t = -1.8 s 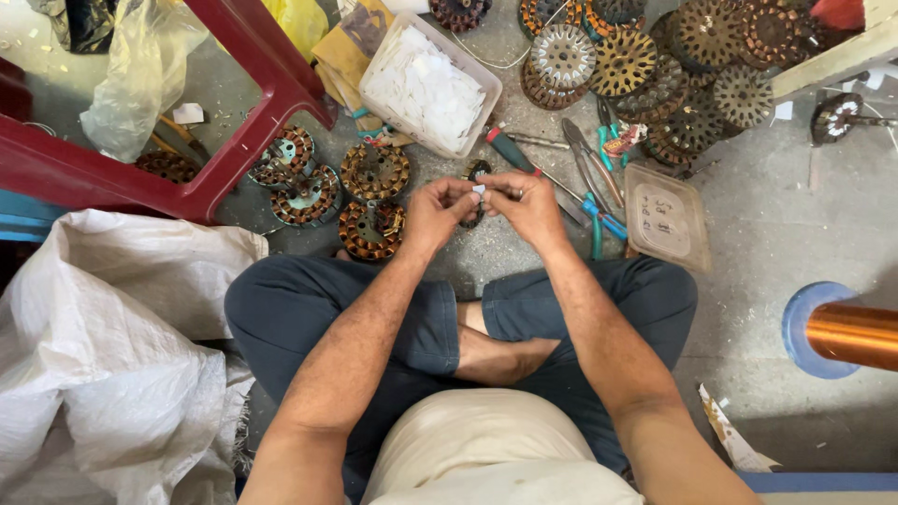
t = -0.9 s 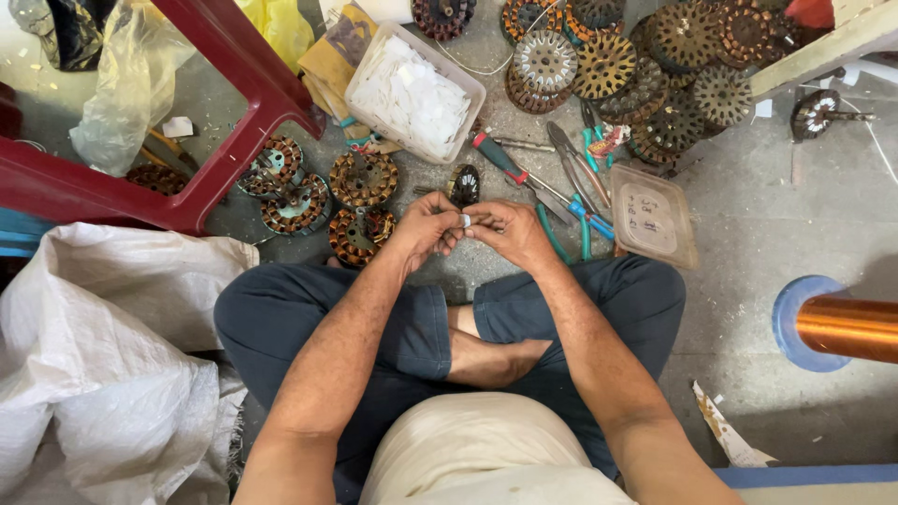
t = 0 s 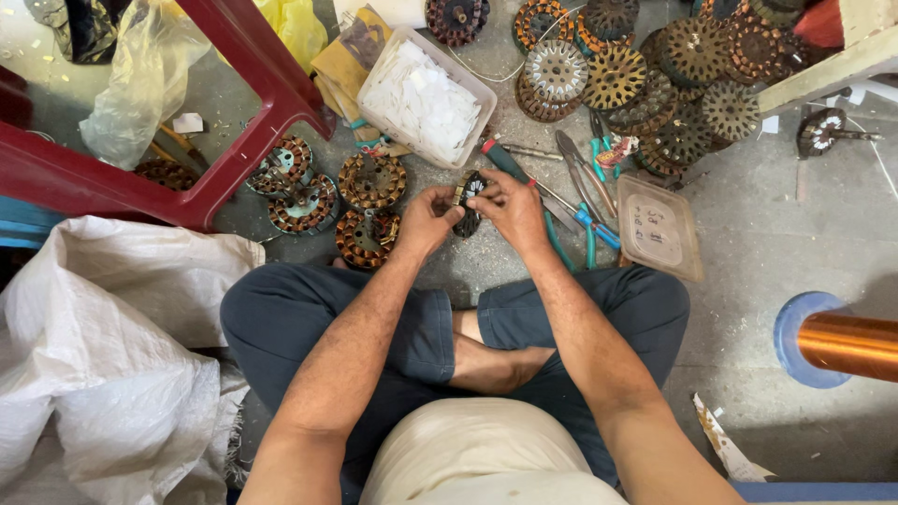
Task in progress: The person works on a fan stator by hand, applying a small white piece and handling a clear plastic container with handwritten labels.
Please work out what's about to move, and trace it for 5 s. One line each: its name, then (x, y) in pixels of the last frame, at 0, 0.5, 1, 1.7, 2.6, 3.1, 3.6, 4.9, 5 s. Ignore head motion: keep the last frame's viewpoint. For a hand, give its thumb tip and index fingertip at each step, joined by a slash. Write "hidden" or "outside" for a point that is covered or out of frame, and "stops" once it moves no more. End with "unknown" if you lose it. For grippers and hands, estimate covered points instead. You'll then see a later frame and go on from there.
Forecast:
small white insulation piece: hidden hidden hidden hidden (462, 171) (473, 233) (477, 211) hidden hidden
left hand: (462, 210)/(454, 193) (463, 213)/(460, 199) (464, 217)/(462, 198) (461, 219)/(450, 200) (451, 199)/(445, 189) (472, 228)/(469, 226) (462, 215)/(456, 210) (462, 222)/(454, 202) (463, 227)/(452, 200)
right hand: (474, 202)/(482, 177) (473, 201)/(474, 193) (476, 210)/(474, 197) (443, 142)/(442, 127) (474, 173)/(475, 168) (477, 231)/(480, 227) (478, 217)/(482, 204) (474, 196)/(476, 188) (474, 177)/(475, 168)

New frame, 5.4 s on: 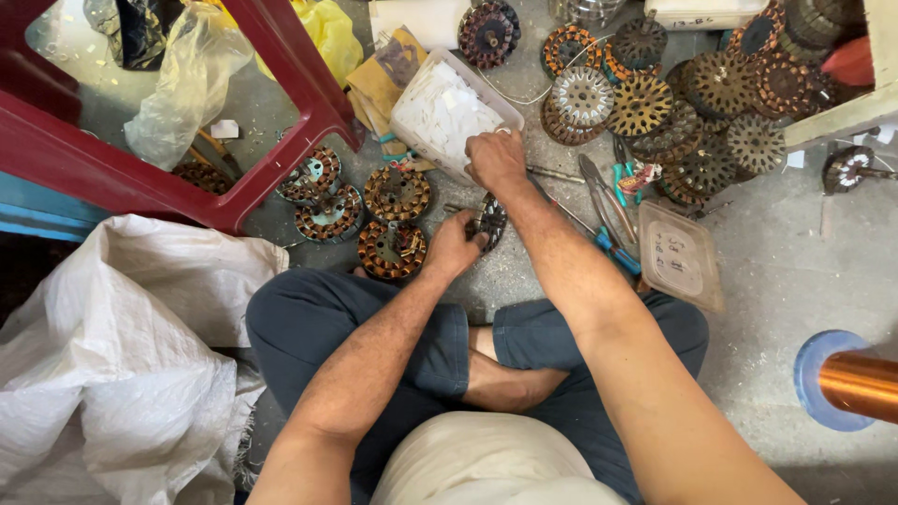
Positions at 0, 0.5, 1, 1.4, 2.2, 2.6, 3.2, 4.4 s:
dark fan stator with shaft and white slot liners: (490, 223) (490, 218) (493, 217) (503, 211) (503, 211) (503, 211) (503, 211) (496, 220)
small white insulation piece: hidden hidden (494, 153) (501, 218) (503, 226) (504, 224) (497, 240) hidden
left hand: (484, 237)/(477, 217) (484, 225)/(474, 211) (477, 210)/(472, 199) (497, 226)/(497, 221) (492, 214)/(498, 219) (499, 228)/(501, 224) (492, 237)/(485, 236) (484, 231)/(484, 218)
right hand: (469, 166)/(472, 155) (471, 150)/(475, 144) (500, 150)/(499, 139) (506, 222)/(508, 212) (512, 229)/(514, 212) (510, 227)/(510, 217) (501, 250)/(500, 231) (497, 219)/(499, 212)

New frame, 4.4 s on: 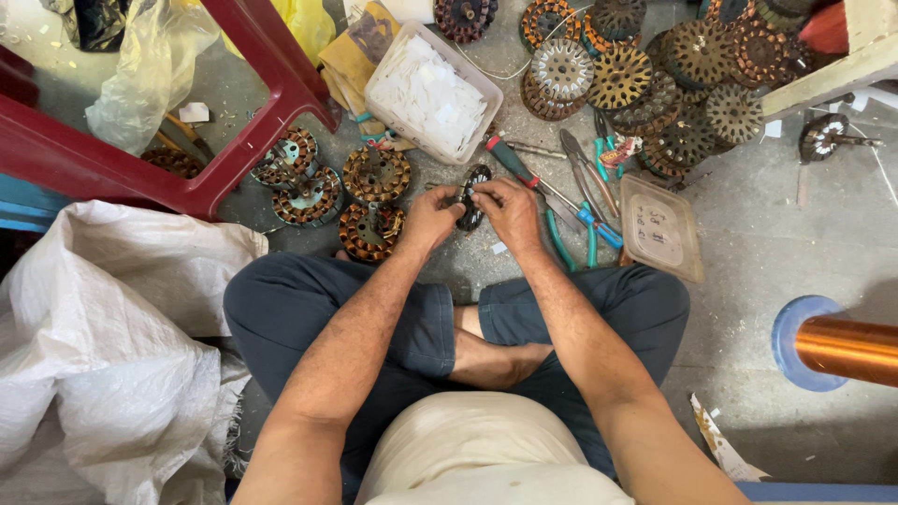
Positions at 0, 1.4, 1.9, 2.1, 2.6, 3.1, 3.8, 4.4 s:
left hand: (462, 209)/(461, 195) (473, 209)/(473, 206) (467, 219)/(459, 216) (463, 215)/(454, 211) (460, 218)/(451, 201) (462, 216)/(453, 197) stops
right hand: (474, 195)/(476, 188) (484, 208)/(485, 202) (473, 237)/(470, 215) (476, 220)/(478, 207) (473, 208)/(473, 198) (472, 205)/(473, 196) (472, 202)/(474, 192) (491, 220)/(489, 210)

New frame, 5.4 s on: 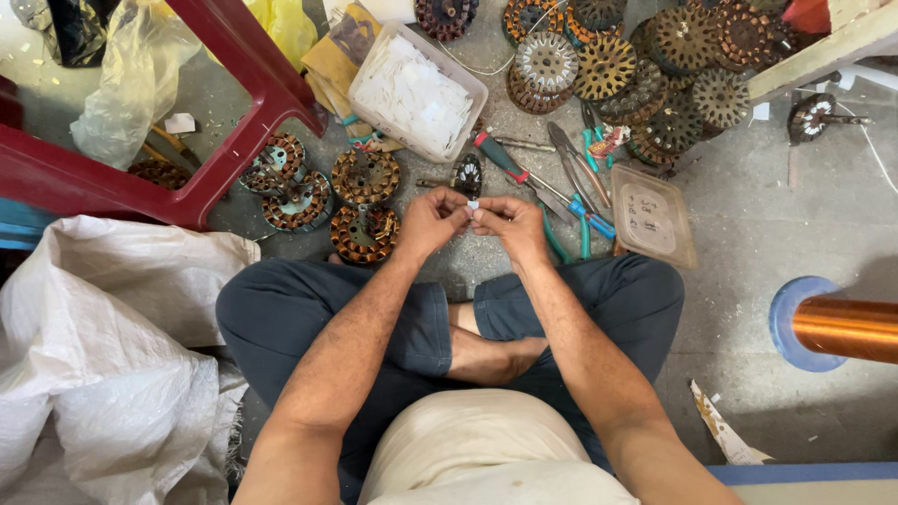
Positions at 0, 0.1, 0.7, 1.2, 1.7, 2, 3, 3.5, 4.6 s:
small white insulation piece: (473, 205) (474, 208) (466, 216) (469, 243) (467, 240) (472, 227) (466, 211) (465, 225) hidden
left hand: (468, 209)/(465, 204) (470, 212)/(468, 208) (464, 212)/(458, 212) (455, 210)/(447, 207) (457, 219)/(441, 200) (450, 204)/(443, 188) (462, 217)/(457, 219) (463, 219)/(458, 216) (451, 213)/(442, 197)
right hand: (478, 212)/(478, 204) (479, 212)/(479, 205) (471, 224)/(469, 206) (479, 216)/(480, 207) (464, 252)/(473, 234) (472, 230)/(478, 223) (472, 216)/(471, 206) (469, 222)/(467, 217) (460, 192)/(462, 181)

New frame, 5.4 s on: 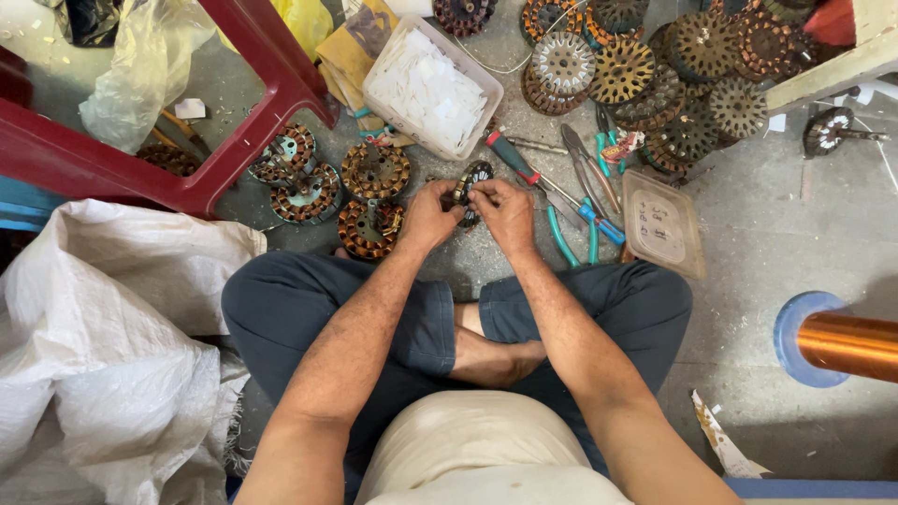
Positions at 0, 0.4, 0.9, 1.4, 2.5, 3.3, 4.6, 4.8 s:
small white insulation piece: hidden hidden hidden hidden (478, 208) (477, 185) hidden hidden
left hand: (460, 210)/(456, 188) (461, 212)/(455, 187) (460, 202)/(456, 173) (464, 202)/(456, 181) (475, 209)/(473, 205) (466, 197)/(456, 178) stops
right hand: (472, 193)/(473, 190) (475, 189)/(476, 183) (440, 137)/(443, 122) (443, 117)/(454, 110) (484, 208)/(483, 203) (480, 184)/(483, 176) (477, 190)/(478, 176) (500, 209)/(506, 186)

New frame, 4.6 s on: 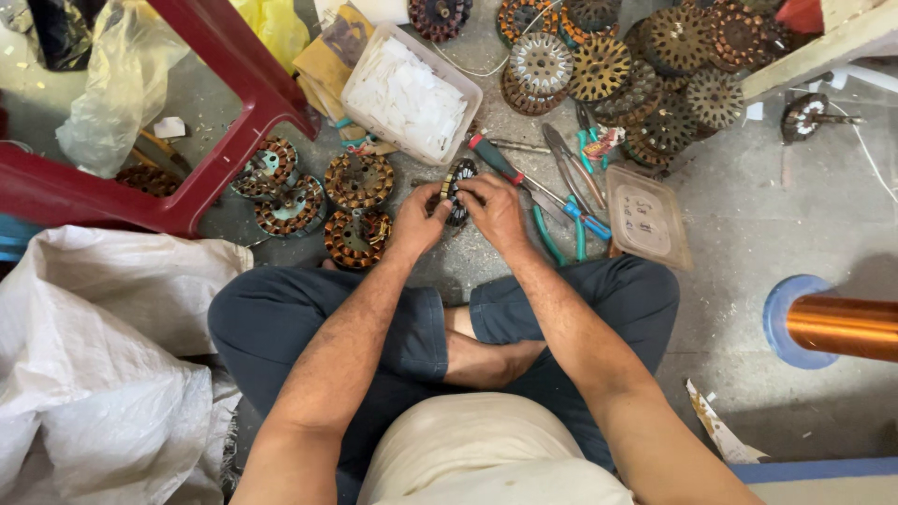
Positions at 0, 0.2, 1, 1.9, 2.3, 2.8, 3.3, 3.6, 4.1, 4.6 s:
clear plastic container of white pieces: (411, 95) (411, 95) (411, 95) (409, 106) (420, 89) (513, 192) (526, 209) (536, 223) (529, 242) (529, 188)
clear plastic lid with handwritten labels: (648, 216) (648, 216) (493, 99) (410, 99) (420, 84) (520, 185) (531, 201) (537, 219) (526, 240) (525, 184)
left hand: (448, 202)/(444, 186) (450, 204)/(446, 187) (418, 174)/(408, 160) (409, 153)/(399, 151) (415, 141)/(396, 137) (466, 160)/(446, 119) (498, 197)/(484, 146) (500, 212)/(498, 153) (493, 185)/(501, 174) (487, 184)/(452, 136)
right hand: (459, 195)/(460, 181) (484, 213)/(489, 189) (547, 126)/(550, 97) (444, 92)/(449, 70) (465, 68)/(473, 53) (574, 187)/(576, 169) (575, 196)/(579, 175) (577, 209)/(582, 185) (592, 199)/(581, 179) (592, 220)/(586, 177)

